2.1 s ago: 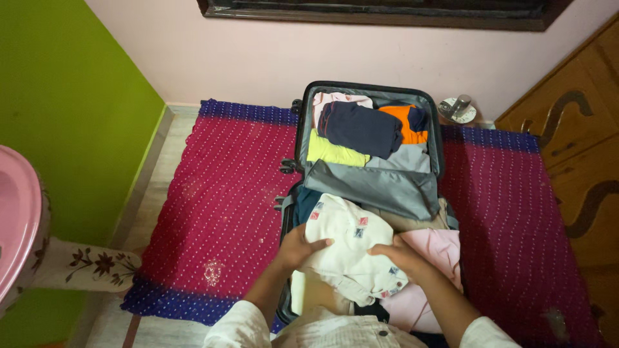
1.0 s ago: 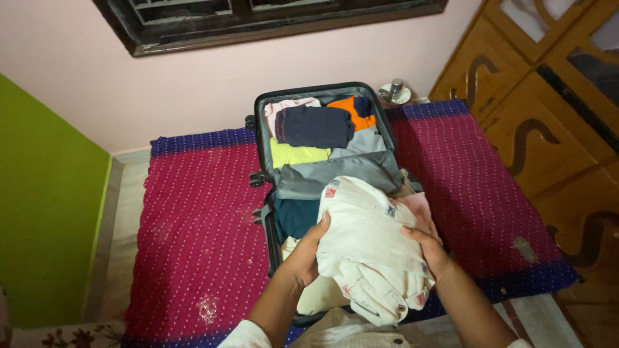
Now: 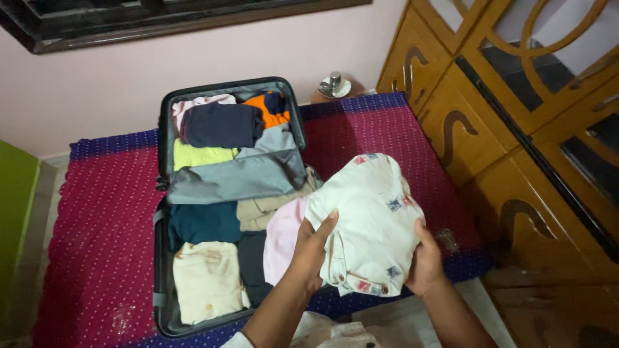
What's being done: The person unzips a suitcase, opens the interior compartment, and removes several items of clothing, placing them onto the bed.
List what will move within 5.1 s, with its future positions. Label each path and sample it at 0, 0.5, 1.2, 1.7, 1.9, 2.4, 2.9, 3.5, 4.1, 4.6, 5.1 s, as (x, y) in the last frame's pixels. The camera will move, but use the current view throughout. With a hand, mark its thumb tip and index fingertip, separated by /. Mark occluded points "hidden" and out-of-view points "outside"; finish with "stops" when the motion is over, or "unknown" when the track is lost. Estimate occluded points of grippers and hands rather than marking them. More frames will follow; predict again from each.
white patterned shirt: (368, 224) (392, 226) (447, 205) (447, 180) (437, 176) (421, 170) stops
left hand: (336, 213)/(331, 206) (372, 212)/(366, 199) (432, 188)/(418, 184) (443, 179)/(423, 169) (431, 177)/(414, 170) (413, 174)/(402, 167) (417, 179)/(391, 170) (424, 193)/(408, 174) (424, 205)/(403, 185) (425, 201)/(405, 178) (393, 219)/(378, 190)
right hand: (419, 220)/(390, 213) (423, 224)/(424, 207) (473, 218)/(465, 206) (467, 190)/(464, 180) (458, 183)/(456, 173) (438, 177)/(439, 167) (431, 180)/(444, 164) (424, 197)/(427, 174) (439, 202)/(449, 176) (441, 208)/(458, 176) (419, 220)/(438, 185)

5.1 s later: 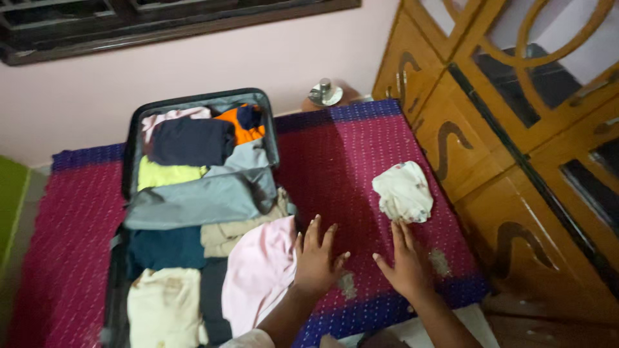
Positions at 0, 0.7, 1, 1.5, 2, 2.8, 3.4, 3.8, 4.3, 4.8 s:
light pink garment: (259, 273) (270, 266) (273, 269) (278, 271) (276, 271) (295, 253) (293, 259) (328, 279) (395, 266) (418, 234)
left hand: (347, 255)/(333, 224) (266, 268)/(233, 257) (258, 272)/(225, 269) (270, 272)/(250, 266) (256, 285)/(264, 276) (257, 259)/(267, 245) (257, 260)/(270, 245) (309, 270)/(322, 260) (357, 213)/(354, 209) (406, 225)/(386, 217)
right hand: (377, 254)/(396, 218) (323, 276)/(330, 236) (303, 280)/(308, 245) (283, 278)/(301, 245) (276, 260)/(286, 252) (302, 252)/(301, 237) (323, 239)/(352, 208) (361, 264)/(361, 231) (421, 251)/(400, 241) (449, 226)/(431, 227)

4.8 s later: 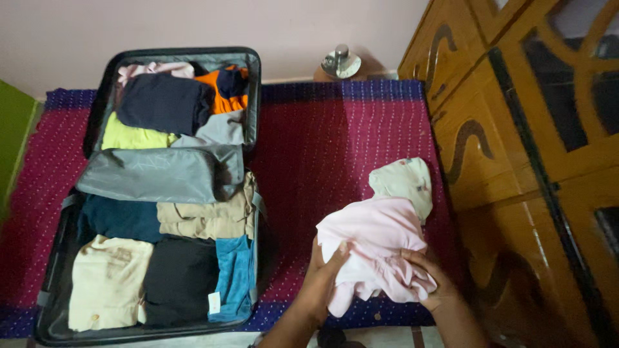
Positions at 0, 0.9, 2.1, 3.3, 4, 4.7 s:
light pink garment: (373, 251) (362, 190) (350, 184) (339, 193) stops
left hand: (345, 246)/(334, 229) (349, 189)/(346, 183) (349, 185)/(333, 170) (343, 225)/(329, 202) (327, 238)/(313, 207) (272, 281)/(253, 249)
right hand: (408, 250)/(391, 245) (390, 189)/(385, 181) (365, 190)/(375, 170) (356, 232)/(367, 203) (333, 245)/(351, 209) (298, 265)/(307, 222)

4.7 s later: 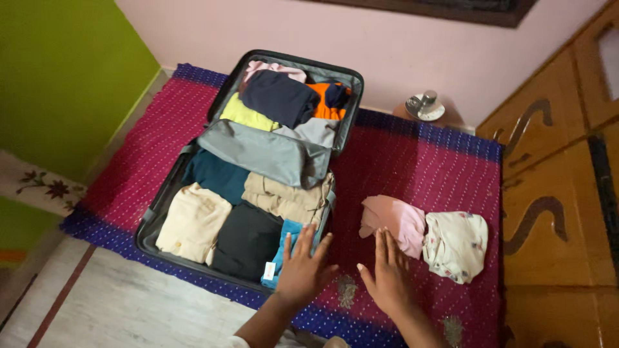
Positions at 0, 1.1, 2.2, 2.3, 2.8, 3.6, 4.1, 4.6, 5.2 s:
cream folded shirt: (193, 223) (193, 223) (206, 217) (207, 218) (208, 217) (186, 214) (193, 214) (193, 206) (212, 205)
left hand: (336, 268)/(329, 234) (246, 236)/(233, 209) (184, 216)/(169, 214) (186, 216)/(174, 218) (192, 220)/(180, 215) (158, 214)/(169, 205) (147, 215)/(169, 206) (137, 209)/(164, 199) (159, 208)/(180, 194)
right hand: (360, 264)/(382, 229) (260, 245)/(268, 207) (198, 236)/(210, 238) (201, 233)/(213, 235) (196, 230)/(215, 225) (192, 212)/(196, 218) (219, 197)/(200, 208) (222, 190)/(215, 196) (218, 213)/(226, 208)

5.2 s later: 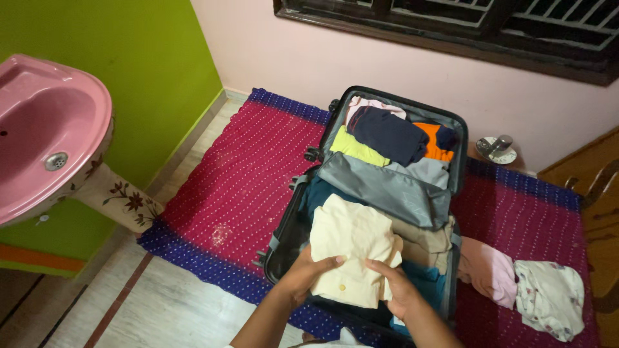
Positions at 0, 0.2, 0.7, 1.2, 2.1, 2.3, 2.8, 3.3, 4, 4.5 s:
cream folded shirt: (353, 251) (368, 255) (429, 267) (473, 293) outside outside outside outside outside outside
left hand: (343, 260)/(340, 242) (355, 260)/(349, 249) (425, 294)/(412, 285) (483, 329)/(456, 310) outside outside outside outside outside outside
right hand: (370, 263)/(364, 255) (388, 266)/(380, 259) (464, 289)/(451, 273) (522, 329)/(509, 307) outside outside outside outside outside outside

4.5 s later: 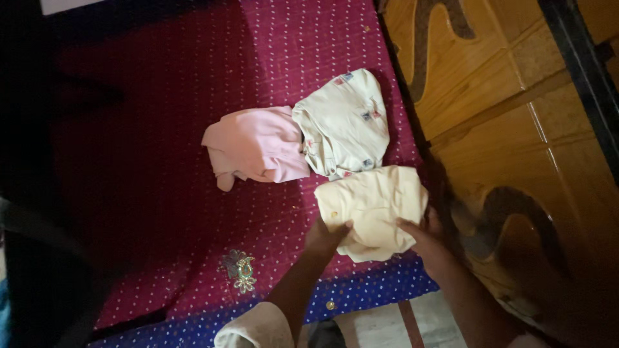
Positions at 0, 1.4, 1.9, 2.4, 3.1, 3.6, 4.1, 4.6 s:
left hand: (352, 223)/(339, 216) (320, 244)/(296, 206) (260, 279)/(234, 231) (191, 324)/(164, 260) outside/(47, 284) outside outside outside
right hand: (401, 222)/(413, 202) (365, 241)/(378, 201) (306, 272)/(328, 224) (227, 320)/(261, 263) outside/(182, 289) outside/(104, 317) outside/(15, 334) outside

